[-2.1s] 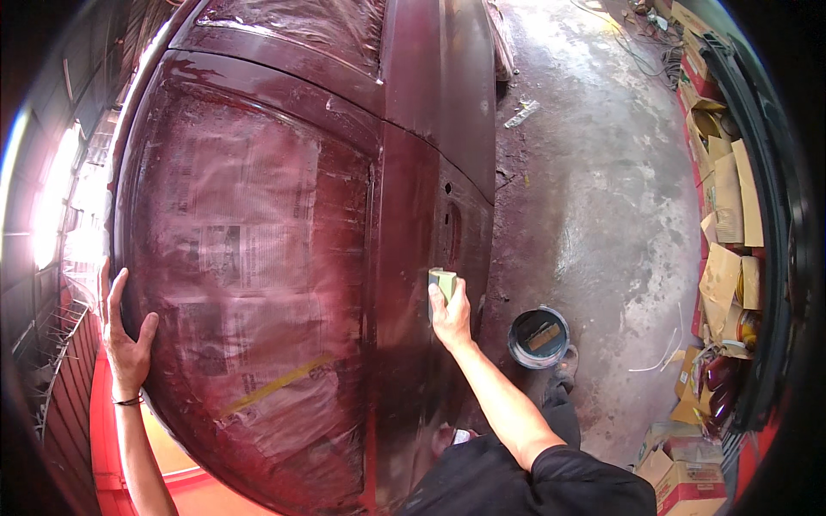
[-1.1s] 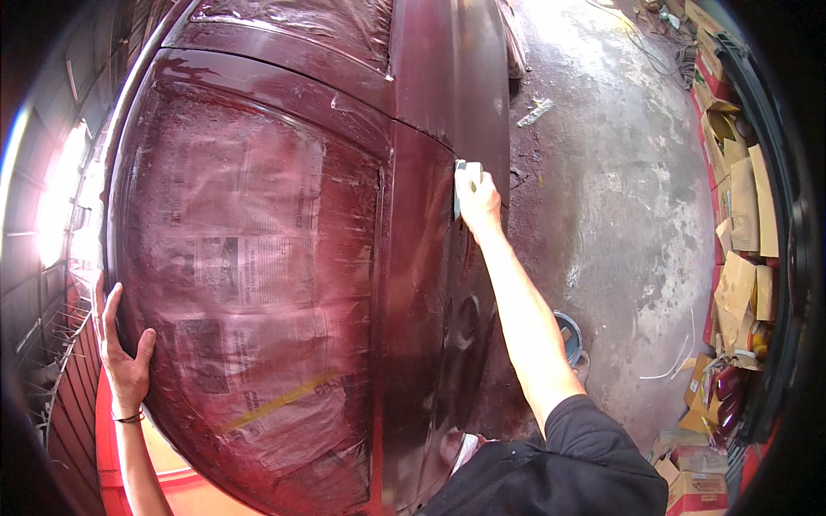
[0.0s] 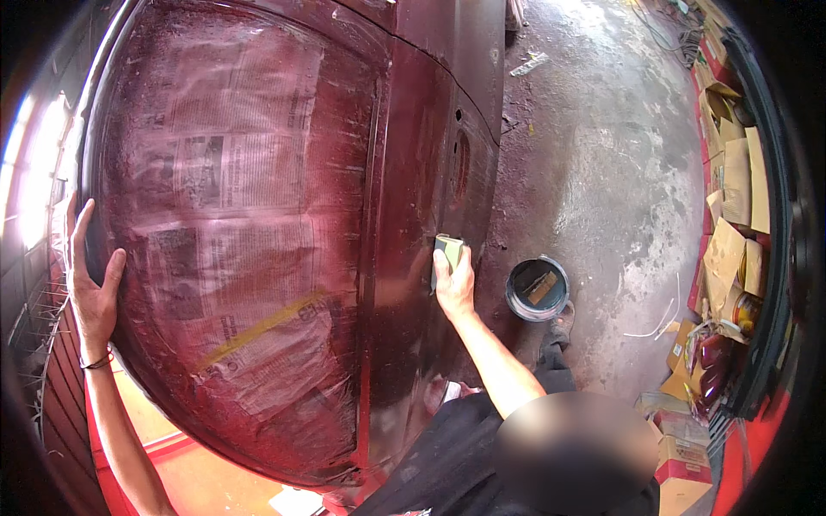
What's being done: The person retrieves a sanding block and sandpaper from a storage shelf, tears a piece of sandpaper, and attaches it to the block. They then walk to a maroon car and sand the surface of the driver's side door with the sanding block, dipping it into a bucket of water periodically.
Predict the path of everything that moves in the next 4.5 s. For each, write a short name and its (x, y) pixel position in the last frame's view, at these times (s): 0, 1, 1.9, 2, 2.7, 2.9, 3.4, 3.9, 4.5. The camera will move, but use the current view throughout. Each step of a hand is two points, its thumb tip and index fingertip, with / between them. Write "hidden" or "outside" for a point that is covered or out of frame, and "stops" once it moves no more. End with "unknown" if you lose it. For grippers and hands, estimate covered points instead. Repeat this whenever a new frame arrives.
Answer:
green sanding block with gray sandpaper: (447, 253) (402, 351) (407, 280) (403, 310) (397, 314) (417, 231) (429, 174) (433, 79) (422, 95)
left hand: (112, 246)/(88, 197) (107, 208)/(82, 170) (140, 260)/(96, 216) (139, 261)/(94, 219) (130, 249)/(93, 202) (126, 244)/(98, 196) (128, 264)/(91, 217) (135, 265)/(97, 229) (136, 281)/(101, 239)
right hand: (440, 241)/(453, 228) (397, 346)/(413, 333) (390, 289)/(410, 275) (387, 313)/(405, 298) (385, 317)/(409, 308) (401, 248)/(431, 240) (414, 193)/(449, 178) (418, 98)/(453, 84) (406, 101)/(441, 86)

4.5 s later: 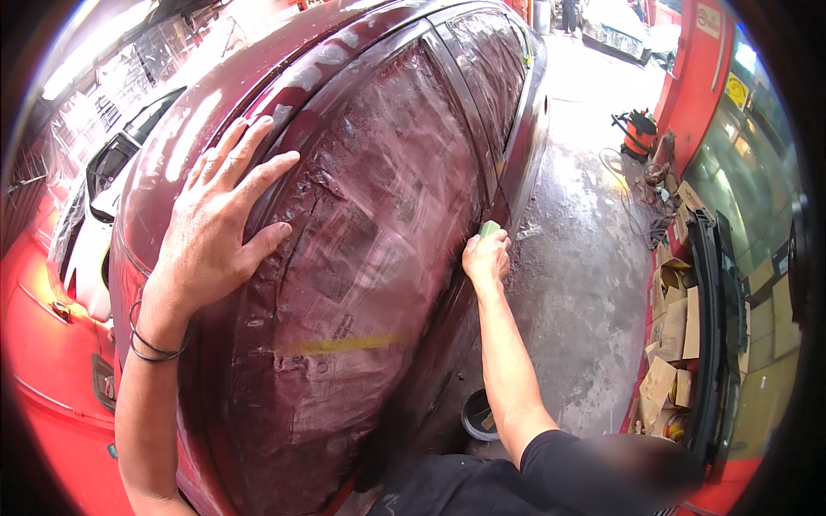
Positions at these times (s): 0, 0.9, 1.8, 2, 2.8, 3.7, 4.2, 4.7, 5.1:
green sanding block with gray sandpaper: (489, 232) (512, 191) (505, 196) (521, 229) (468, 292) (494, 240) (517, 223) (521, 246) (475, 337)
right hand: (479, 232)/(502, 231) (499, 195)/(521, 197) (496, 195)/(512, 207) (512, 218)/(522, 232) (464, 286)/(478, 274) (489, 241)/(501, 239) (507, 226)/(517, 229) (509, 246)/(517, 250) (470, 326)/(477, 321)

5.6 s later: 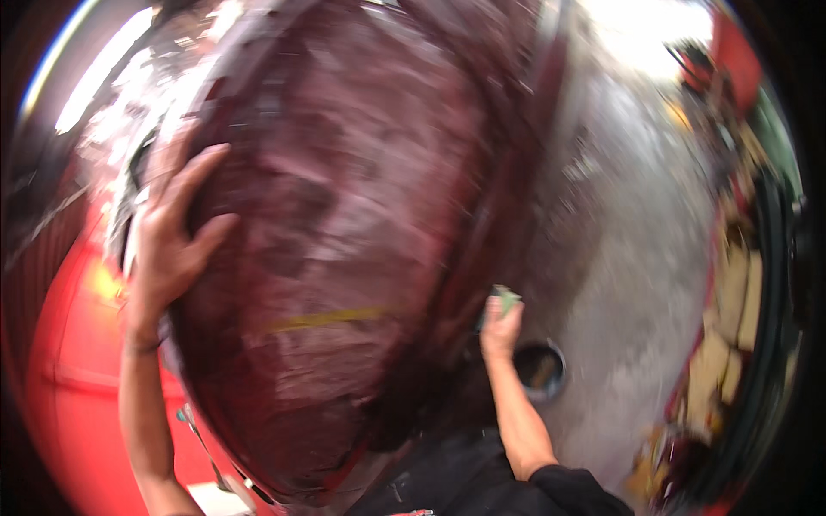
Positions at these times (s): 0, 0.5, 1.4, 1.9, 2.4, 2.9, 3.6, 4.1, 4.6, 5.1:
green sanding block with gray sandpaper: (503, 303) (513, 272) (519, 282) (462, 320) (448, 349) (485, 332) (424, 399) (436, 384) (429, 361) (444, 337)
left hand: (209, 220)/(207, 148) (198, 194)/(205, 129) (222, 206)/(221, 151) (227, 214)/(223, 168) (226, 215)/(224, 171) (225, 216)/(222, 170) (212, 221)/(212, 176) (208, 221)/(210, 175) (207, 237)/(207, 193) (222, 233)/(220, 189)
right hand: (493, 289)/(505, 287) (510, 267)/(514, 262) (495, 286)/(513, 286) (442, 328)/(464, 323) (431, 354)/(452, 348) (463, 333)/(481, 333) (420, 395)/(434, 386) (431, 381)/(445, 371) (422, 363)/(441, 352) (433, 337)/(456, 326)

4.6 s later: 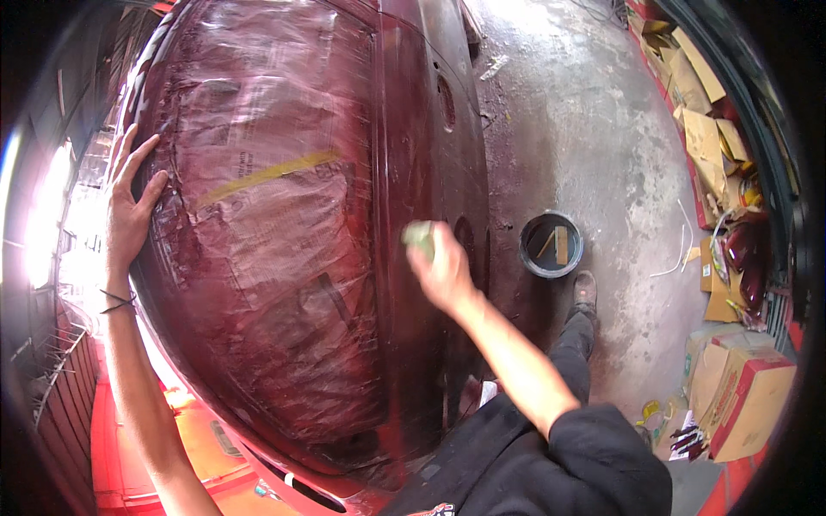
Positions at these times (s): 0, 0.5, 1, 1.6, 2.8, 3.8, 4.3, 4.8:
green sanding block with gray sandpaper: (419, 239) (417, 203) (416, 183) (446, 123) (417, 149) (429, 149) (427, 112) (413, 44)
left hand: (160, 172)/(154, 136) (170, 159)/(163, 125) (170, 159)/(161, 125) (169, 157)/(160, 122) (170, 158)/(160, 126) (173, 144)/(172, 115) (171, 155)/(160, 127) (164, 180)/(161, 143)
right hand: (413, 243)/(425, 224) (406, 207)/(423, 187) (398, 182)/(422, 172) (428, 126)/(453, 126) (402, 149)/(430, 142) (423, 165)/(448, 147) (412, 126)/(435, 106) (404, 56)/(426, 40)

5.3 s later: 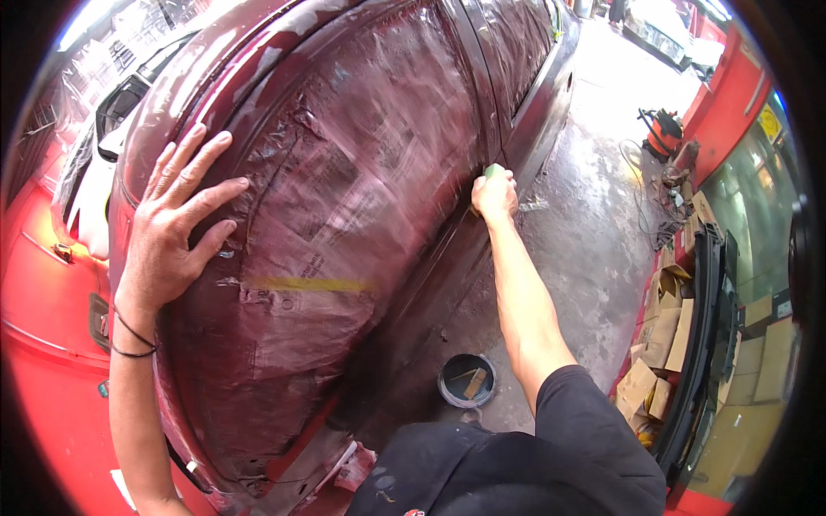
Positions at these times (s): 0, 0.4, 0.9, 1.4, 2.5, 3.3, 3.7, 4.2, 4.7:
green sanding block with gray sandpaper: (493, 174) (487, 196) (480, 179) (495, 186) (485, 203) (482, 218) (465, 251) (496, 211) (500, 187)
left hand: (216, 225)/(234, 186) (208, 229)/(229, 190) (206, 240)/(222, 199) (221, 234)/(237, 194) (203, 233)/(219, 195) (186, 220)/(210, 179) (181, 222)/(199, 179) (181, 218)/(200, 175) (180, 223)/(194, 180)
right hand: (480, 179)/(503, 179) (475, 194)/(493, 196) (471, 182)/(487, 183) (483, 189)/(496, 191) (478, 208)/(489, 207) (473, 221)/(488, 219) (462, 246)/(474, 239) (495, 202)/(497, 210) (496, 182)/(505, 177)

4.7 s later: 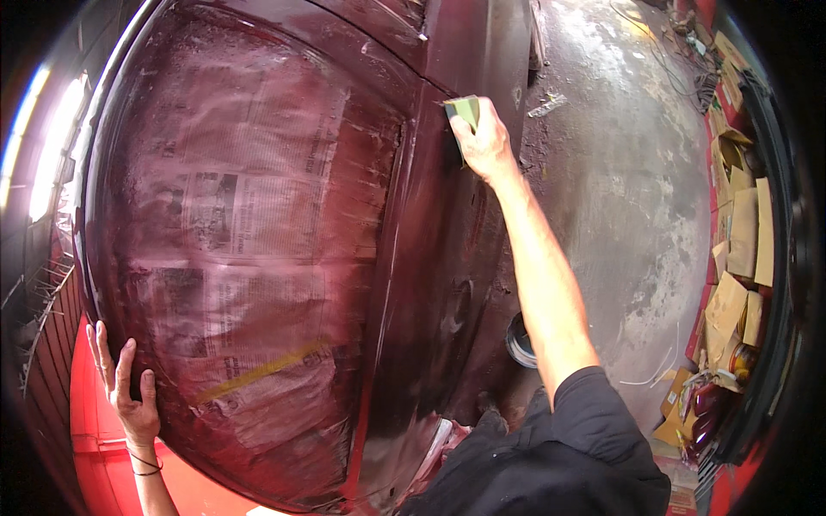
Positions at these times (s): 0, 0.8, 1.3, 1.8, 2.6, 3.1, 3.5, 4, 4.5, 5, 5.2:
green sanding block with gray sandpaper: (463, 119) (465, 114) (459, 227) (478, 351) (551, 334) (537, 323) (424, 348) (439, 183) (435, 208) (510, 356) (517, 340)
right hand: (452, 115)/(465, 102) (463, 124)/(469, 103) (443, 239)/(462, 226) (469, 353)/(477, 340) (552, 344)/(552, 322) (539, 323)/(536, 316) (430, 354)/(421, 346) (416, 206)/(427, 180) (408, 237)/(419, 209) (500, 347)/(495, 353) (507, 331)/(505, 344)

